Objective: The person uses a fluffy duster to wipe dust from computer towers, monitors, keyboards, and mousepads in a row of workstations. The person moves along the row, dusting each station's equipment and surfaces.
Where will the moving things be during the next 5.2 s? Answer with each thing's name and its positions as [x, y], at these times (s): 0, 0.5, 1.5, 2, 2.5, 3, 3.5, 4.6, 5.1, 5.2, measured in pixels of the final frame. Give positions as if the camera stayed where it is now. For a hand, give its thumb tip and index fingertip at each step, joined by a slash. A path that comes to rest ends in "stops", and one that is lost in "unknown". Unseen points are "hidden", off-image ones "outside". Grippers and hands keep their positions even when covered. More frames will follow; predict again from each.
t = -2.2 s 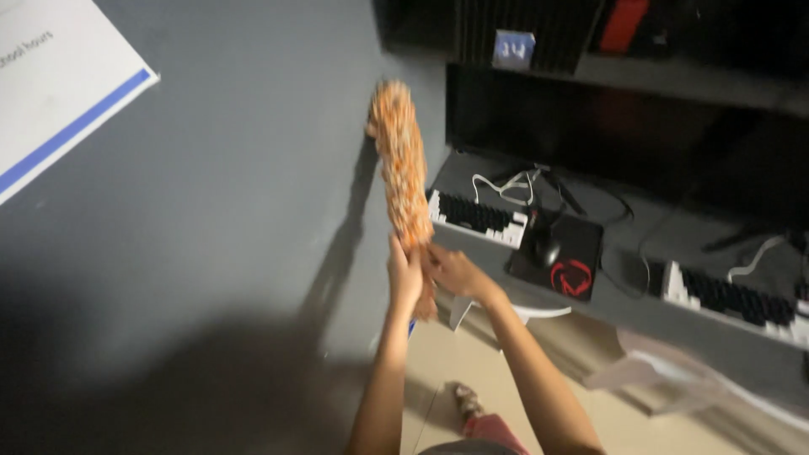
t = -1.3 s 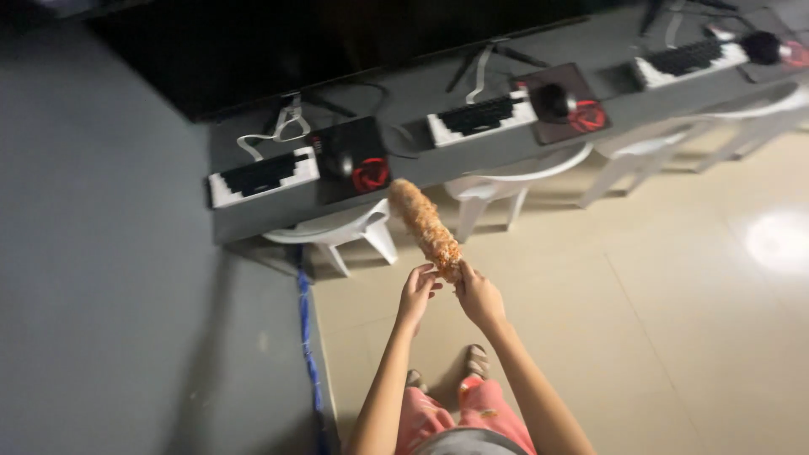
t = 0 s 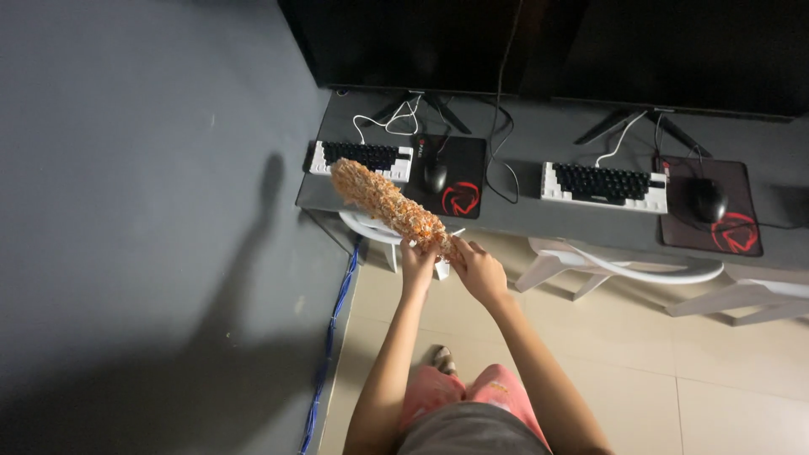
orange fluffy duster: [402, 214] [400, 178] [410, 104] [431, 95] [436, 100] [391, 101] [487, 123] [531, 103] [547, 111] [533, 112]
left hand: [436, 242]/[419, 228] [432, 206]/[416, 194] [434, 136]/[426, 121] [403, 127]/[400, 118] [384, 133]/[382, 126] [388, 129]/[379, 118] [432, 132]/[428, 121] [480, 136]/[480, 125] [497, 136]/[496, 124] [497, 136]/[494, 122]
right hand: [450, 259]/[453, 235] [445, 211]/[453, 195] [447, 121]/[449, 111] [468, 108]/[474, 96] [473, 114]/[476, 105] [434, 113]/[436, 99] [528, 142]/[533, 136] [591, 122]/[595, 110] [603, 130]/[611, 124] [589, 130]/[597, 118]

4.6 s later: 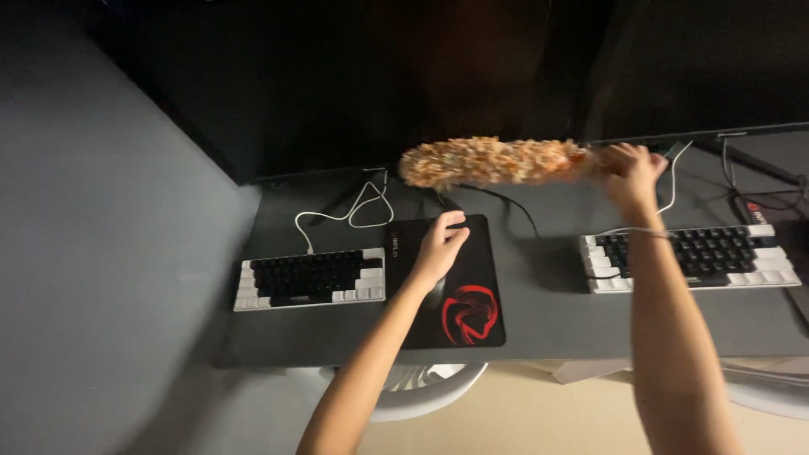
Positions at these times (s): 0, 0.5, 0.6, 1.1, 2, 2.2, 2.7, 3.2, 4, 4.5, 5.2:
orange fluffy duster: [516, 162] [536, 164] [518, 168] [538, 176] [521, 156] [546, 154] [547, 155] [501, 179] [471, 165] [423, 165] [359, 134]
left hand: [466, 230]/[460, 214] [492, 225]/[484, 207] [492, 226]/[481, 206] [511, 230]/[501, 211] [521, 218]/[519, 189] [520, 221]/[517, 192] [514, 216]/[506, 191] [475, 178]/[481, 177] [439, 222]/[448, 219] [368, 233]/[379, 227] [325, 228]/[334, 220]
right hand: [611, 171]/[612, 153] [625, 174]/[632, 164] [604, 178]/[609, 160] [621, 188]/[620, 178] [601, 168]/[599, 163] [622, 164]/[624, 154] [635, 166]/[633, 153] [563, 196]/[573, 172] [497, 169]/[490, 158] [440, 174]/[441, 169] [389, 147]/[381, 139]

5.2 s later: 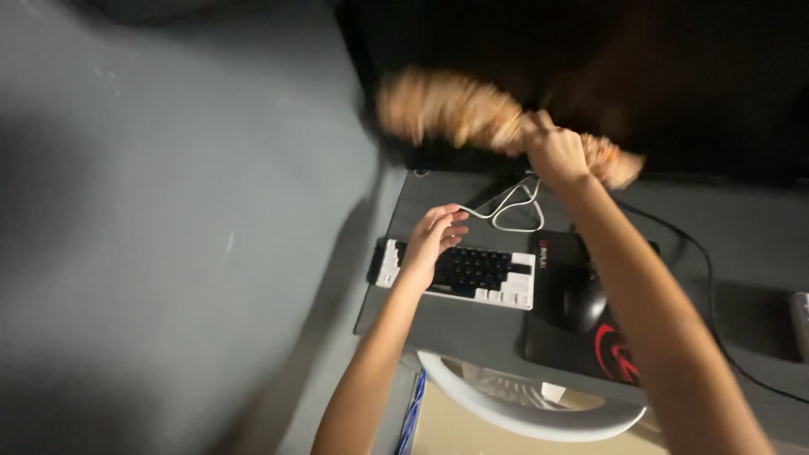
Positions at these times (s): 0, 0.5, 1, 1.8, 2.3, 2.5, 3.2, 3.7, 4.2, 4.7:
orange fluffy duster: [503, 126] [470, 85] [547, 125] [711, 122] [575, 141] [510, 171] [529, 451] outside outside outside
left hand: [449, 213]/[458, 207] [454, 206]/[464, 200] [474, 199]/[483, 193] [559, 190]/[567, 187] [545, 205]/[548, 195] [517, 219]/[498, 196] outside/[529, 429] outside outside outside
right hand: [530, 148]/[524, 137] [496, 125]/[501, 118] [573, 153]/[564, 144] [651, 178]/[674, 157] [601, 177]/[601, 154] [533, 215]/[534, 188] outside outside outside outside

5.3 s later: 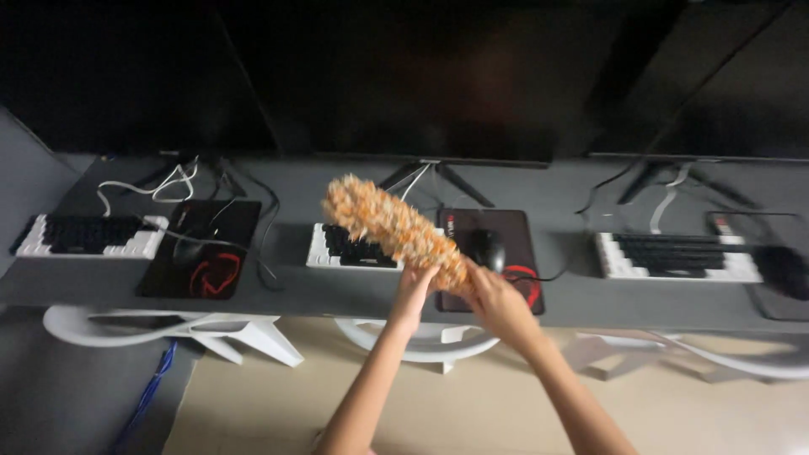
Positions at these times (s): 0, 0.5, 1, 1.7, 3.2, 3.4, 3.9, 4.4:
orange fluffy duster: [417, 240] [369, 192] [432, 155] [453, 156] [512, 170] [562, 171] [582, 163] [572, 157]
left hand: [435, 265]/[427, 250] [366, 201]/[375, 202] [359, 186]/[366, 182] [351, 190]/[357, 185] [464, 186]/[465, 161] [510, 184]/[513, 160] [522, 182]/[526, 156] [531, 171]/[532, 144]
right hand: [463, 295]/[466, 258] [399, 210]/[399, 193] [449, 163]/[448, 149] [465, 167]/[469, 156] [531, 181]/[535, 171] [585, 182]/[585, 175] [603, 169]/[605, 160] [594, 168]/[594, 163]

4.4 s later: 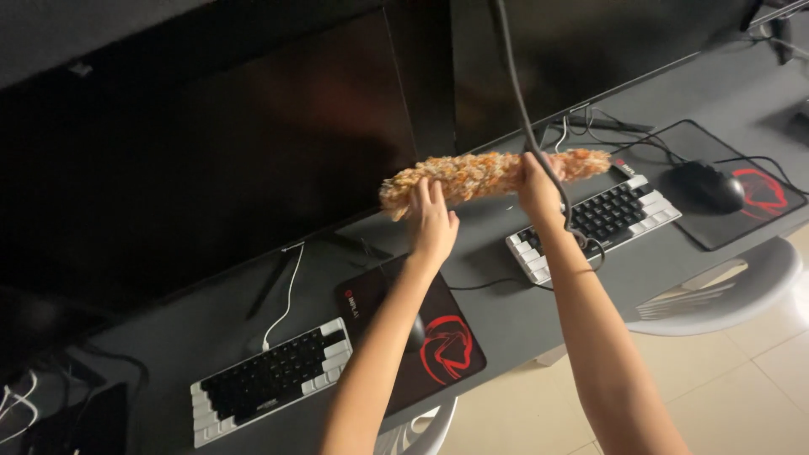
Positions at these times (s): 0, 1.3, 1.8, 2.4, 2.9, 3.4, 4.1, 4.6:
orange fluffy duster: [490, 174] [483, 200] [335, 247] [206, 330] [221, 325] [167, 258] [168, 242] [278, 257]
left hand: [449, 213]/[435, 181] [364, 290]/[361, 286] [276, 321]/[281, 318] [143, 337]/[162, 324] [165, 371]/[180, 358] [138, 378]/[149, 360] [137, 374]/[153, 357] [147, 365]/[164, 354]
right hand: [523, 174]/[520, 169] [470, 209]/[458, 192] [304, 271]/[298, 257] [267, 332]/[217, 315] [279, 310]/[256, 295] [230, 253]/[220, 252] [235, 244]/[221, 239] [311, 244]/[307, 241]

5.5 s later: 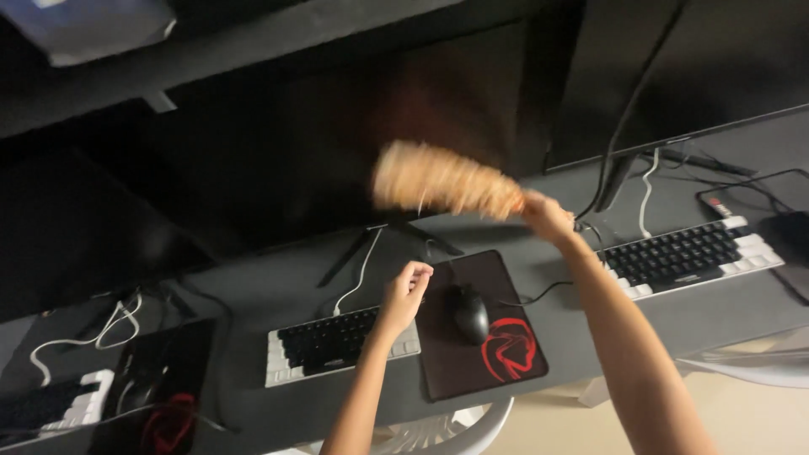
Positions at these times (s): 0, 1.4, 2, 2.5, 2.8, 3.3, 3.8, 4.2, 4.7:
orange fluffy duster: [478, 190] [318, 198] [368, 297] outside [400, 454] [420, 376] [464, 307] [483, 251] [484, 201]
left hand: [427, 273]/[428, 271] [346, 307]/[348, 297] [379, 348]/[374, 332] outside outside/[405, 434] [408, 426]/[416, 379] [424, 355]/[427, 321] [451, 277]/[463, 255] [457, 219]/[472, 205]
right hand: [522, 199]/[519, 196] [362, 245]/[363, 235] [399, 338]/[405, 333] outside outside [403, 447]/[417, 425] [436, 380]/[442, 355] [492, 314]/[490, 286] [515, 293]/[514, 271]

